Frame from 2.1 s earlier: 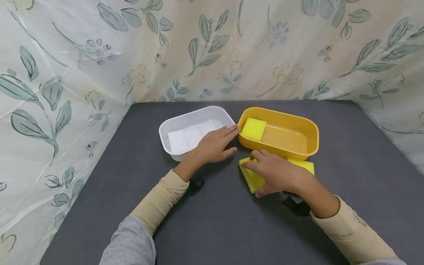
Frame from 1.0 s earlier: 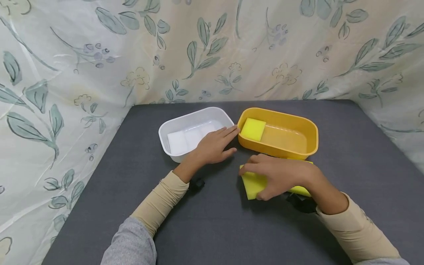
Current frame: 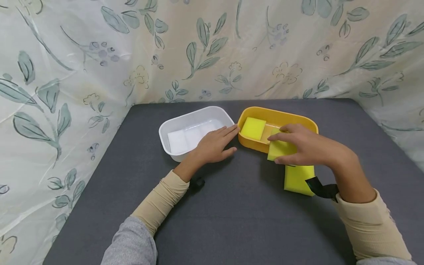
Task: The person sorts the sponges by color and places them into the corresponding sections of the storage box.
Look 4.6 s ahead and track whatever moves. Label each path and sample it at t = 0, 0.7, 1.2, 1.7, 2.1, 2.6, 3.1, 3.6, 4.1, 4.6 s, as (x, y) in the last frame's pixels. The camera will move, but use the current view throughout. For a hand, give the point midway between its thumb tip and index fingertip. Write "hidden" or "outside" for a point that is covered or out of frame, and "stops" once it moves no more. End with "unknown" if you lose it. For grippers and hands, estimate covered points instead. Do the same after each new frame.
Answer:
yellow sponge with green scouring side: (282, 149) (274, 147) (271, 142) (271, 140) (271, 137) (271, 136) (271, 136) (270, 137) (271, 138) (272, 135)
right hand: (274, 153) (268, 149) (269, 148) (271, 145) (272, 143) (275, 143) (277, 143) (275, 142) stops

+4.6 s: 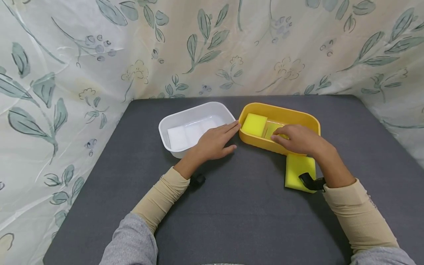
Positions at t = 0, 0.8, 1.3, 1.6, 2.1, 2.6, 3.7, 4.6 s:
yellow sponge with green scouring side: (300, 172) (300, 172) (300, 172) (300, 172) (301, 181) (296, 187) (305, 193) (319, 167)
right hand: (274, 139) (272, 142) (279, 169) (291, 180) (295, 182) (292, 189) (292, 185) (306, 163)

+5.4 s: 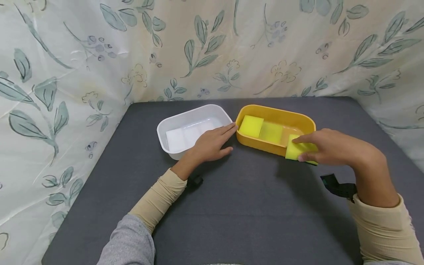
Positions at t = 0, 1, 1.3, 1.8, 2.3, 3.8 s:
yellow sponge with green scouring side: (300, 149) (296, 144) (296, 142) (293, 139) (292, 138) (291, 136)
right hand: (298, 154) (296, 148) (295, 146) (292, 143) (292, 140) (294, 140)

